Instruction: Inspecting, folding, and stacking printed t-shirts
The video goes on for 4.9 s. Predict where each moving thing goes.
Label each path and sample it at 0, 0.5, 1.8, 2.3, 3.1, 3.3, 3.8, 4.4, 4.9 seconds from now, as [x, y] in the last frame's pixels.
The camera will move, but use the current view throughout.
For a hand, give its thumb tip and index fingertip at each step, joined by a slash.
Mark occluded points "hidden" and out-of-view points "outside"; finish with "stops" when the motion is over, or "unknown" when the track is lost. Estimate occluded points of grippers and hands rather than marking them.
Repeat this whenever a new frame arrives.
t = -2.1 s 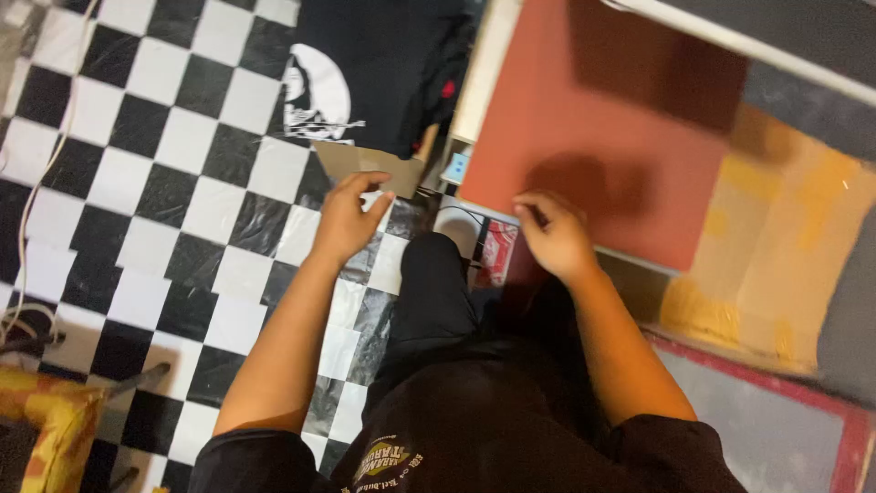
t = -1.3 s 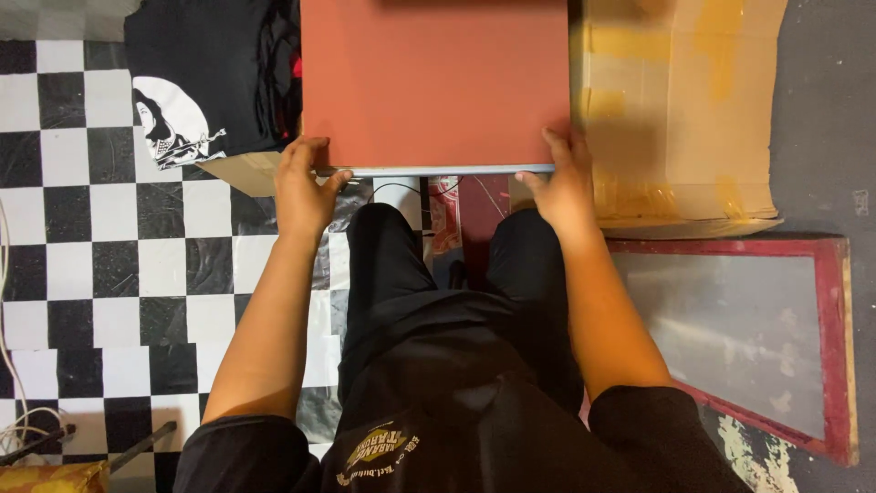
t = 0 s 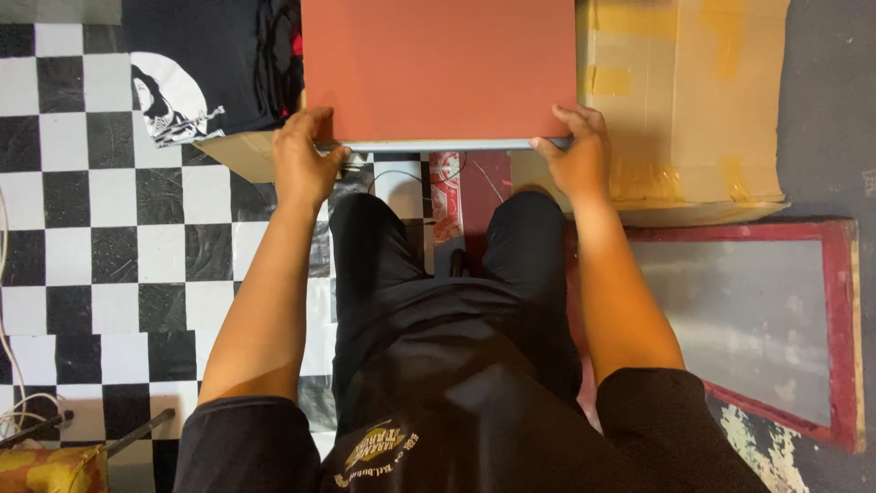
red-orange square mat: [439, 55] [437, 40] [439, 12] [438, 13] [436, 29] [438, 25] outside stops
black t-shirt with white woman portrait: [199, 66] [199, 66] [199, 66] [199, 66] [199, 66] [199, 66] [199, 66] [199, 66] [229, 37]
left hand: [350, 157]/[331, 113] [345, 152]/[326, 120] [412, 136]/[403, 85] [342, 146]/[312, 106] [338, 150]/[320, 118] [355, 154]/[338, 107] [360, 170]/[347, 137] [181, 160]/[170, 153] [211, 98]/[192, 110]
right hand: [532, 142]/[553, 106] [531, 147]/[552, 116] [479, 126]/[503, 86] [521, 141]/[555, 105] [532, 141]/[554, 111] [526, 135]/[549, 104] [483, 150]/[484, 132] [255, 121]/[267, 104] [278, 83]/[328, 86]

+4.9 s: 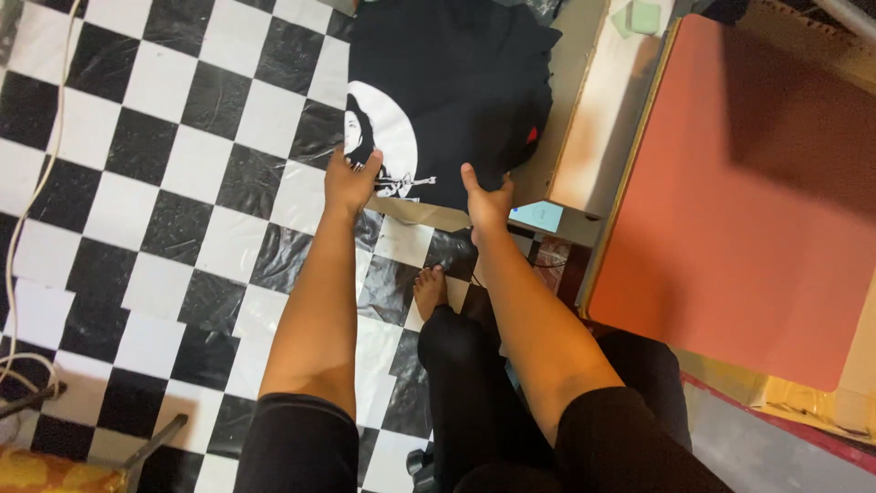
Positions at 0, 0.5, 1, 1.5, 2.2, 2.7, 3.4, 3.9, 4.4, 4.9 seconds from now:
black t-shirt with white woman portrait: [441, 107] [436, 110] [441, 82] [432, 133] [388, 278] [639, 263] [655, 269] [708, 275] [695, 272] [700, 281]
left hand: [389, 155]/[351, 149] [392, 153]/[363, 155] [363, 81]/[338, 83] [294, 132]/[275, 123] [271, 380]/[246, 358] [577, 313]/[517, 278] [622, 287]/[546, 214] [613, 294]/[552, 226] [591, 270]/[559, 249] [578, 316]/[548, 300]
right hand: [464, 165]/[500, 175] [466, 157]/[475, 169] [481, 104]/[517, 96] [512, 143]/[543, 105] [478, 199]/[490, 138] [684, 304]/[720, 264] [703, 281]/[737, 241] [749, 317]/[764, 298] [790, 229]/[805, 243] [725, 365]/[774, 355]

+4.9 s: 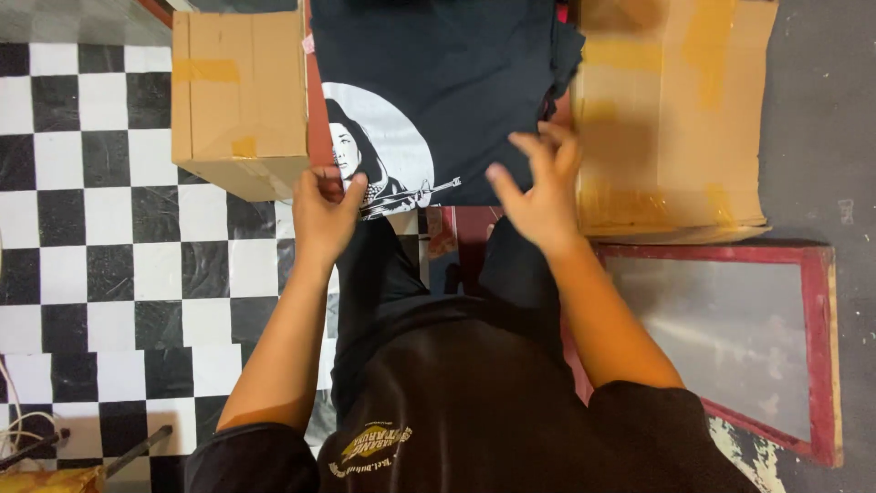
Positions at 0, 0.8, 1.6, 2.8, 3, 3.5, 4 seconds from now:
black t-shirt with white woman portrait: [435, 103] [429, 114] [419, 100] [410, 93] [413, 90] [420, 149] [576, 201]
left hand: [366, 181]/[340, 178] [334, 172]/[328, 170] [347, 222]/[341, 171] [314, 144]/[314, 148] [309, 133]/[309, 139] [301, 169]/[306, 176] [489, 161]/[477, 158]
right hand: [490, 169]/[510, 138] [425, 218]/[433, 167] [498, 195]/[484, 162] [486, 153]/[491, 140] [474, 148]/[480, 137] [486, 188]/[492, 180] [615, 204]/[629, 193]

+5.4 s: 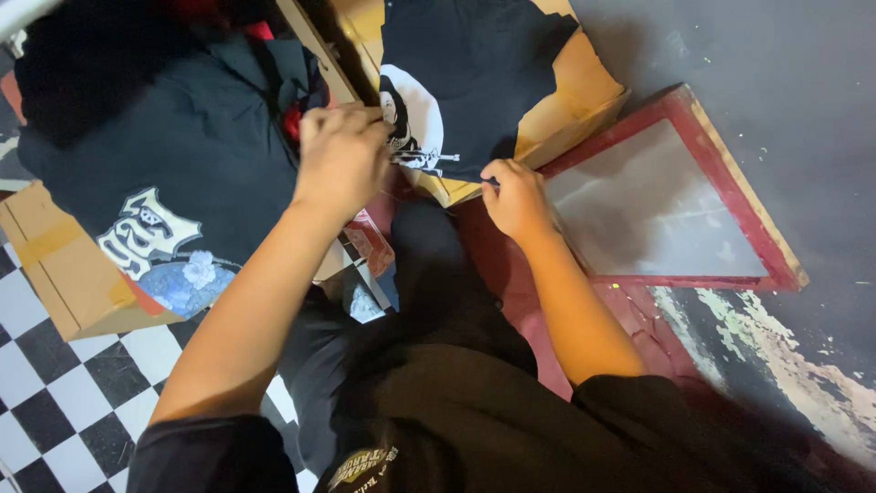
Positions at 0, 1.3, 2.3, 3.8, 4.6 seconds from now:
black t-shirt with white woman portrait: [465, 85] [421, 103] [421, 103] [421, 103] hidden
black t-shirt with gothic letters and blue rose: [178, 171] [194, 162] [205, 168] [493, 82] [476, 93]
black Ramones t-shirt: hidden hidden hidden [199, 158] [252, 144]
left hand: [384, 153]/[386, 134] [127, 253]/[126, 246] [131, 244]/[163, 246] [387, 121]/[399, 76] [198, 205]/[182, 200]
right hand: [486, 185]/[484, 178] [328, 158]/[344, 156] [299, 155]/[305, 144] [521, 144]/[541, 131] [425, 160]/[424, 147]

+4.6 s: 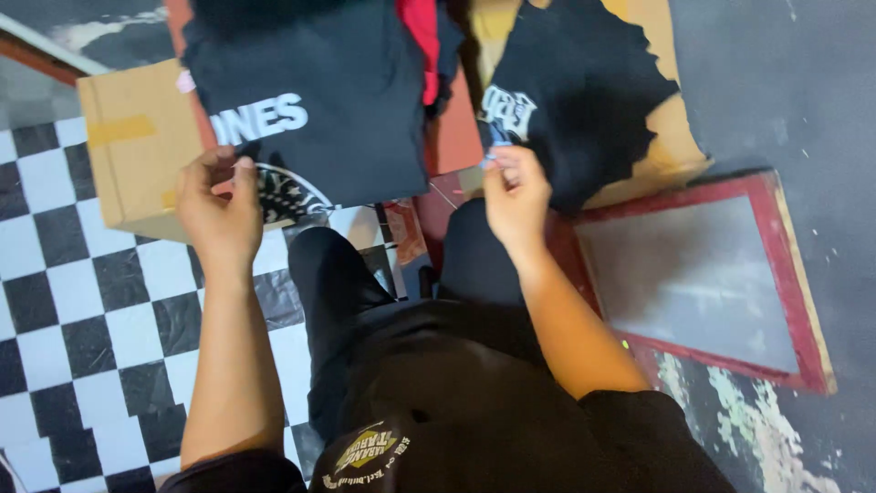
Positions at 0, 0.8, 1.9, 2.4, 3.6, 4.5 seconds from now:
black Ramones t-shirt: [312, 110] [320, 117] [308, 145] [341, 157] [599, 97] [568, 82]
red t-shirt with yellow EVENT print: [422, 38] [422, 38] [422, 38] [422, 38] [422, 38] [350, 67]
left hand: [247, 165]/[233, 156] [233, 203]/[234, 191] [211, 208]/[209, 196] [252, 187]/[241, 167] [535, 125]/[537, 97] [293, 146]/[272, 133]
right hand: [485, 166]/[488, 153] [420, 156]/[433, 150] [389, 188]/[403, 172] [444, 164]/[446, 138] [594, 158]/[622, 159] [512, 127]/[517, 115]

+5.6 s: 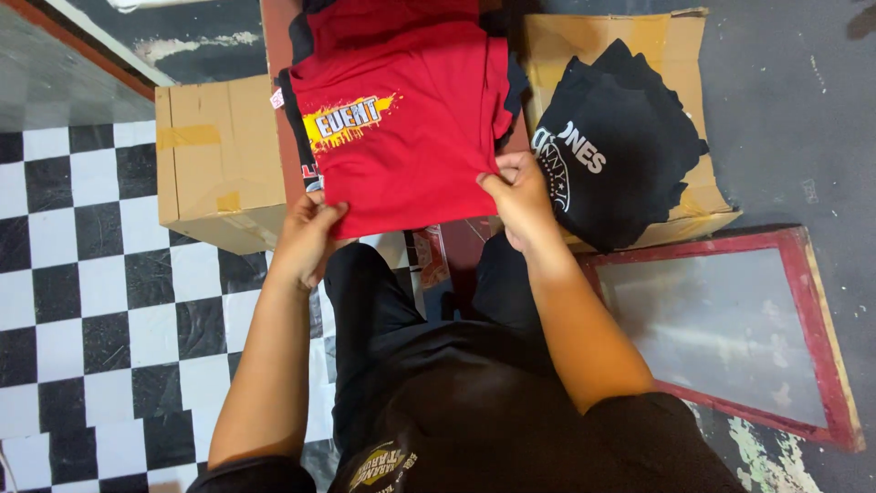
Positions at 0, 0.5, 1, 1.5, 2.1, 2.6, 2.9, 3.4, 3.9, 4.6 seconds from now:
red t-shirt with yellow EVENT print: [400, 126] [402, 144] [404, 136] [411, 141] [425, 129] [435, 153] [427, 171] [856, 195] [856, 97] [670, 116]
left hand: [340, 198]/[335, 195] [343, 204]/[339, 204] [382, 205]/[379, 221] [321, 125]/[328, 135] [340, 208]/[338, 196] [303, 219]/[311, 192] [331, 215]/[341, 215] [465, 239]/[449, 131] [655, 69]/outside [530, 150]/[534, 136]
right hand: [482, 174]/[497, 162] [461, 191]/[477, 190] [405, 245]/[398, 224] [396, 258]/[387, 254] [495, 205]/[523, 194] [467, 196]/[448, 198] [467, 202]/[462, 196] [613, 224]/[636, 169] [791, 141]/[817, 106] [653, 202]/[667, 192]

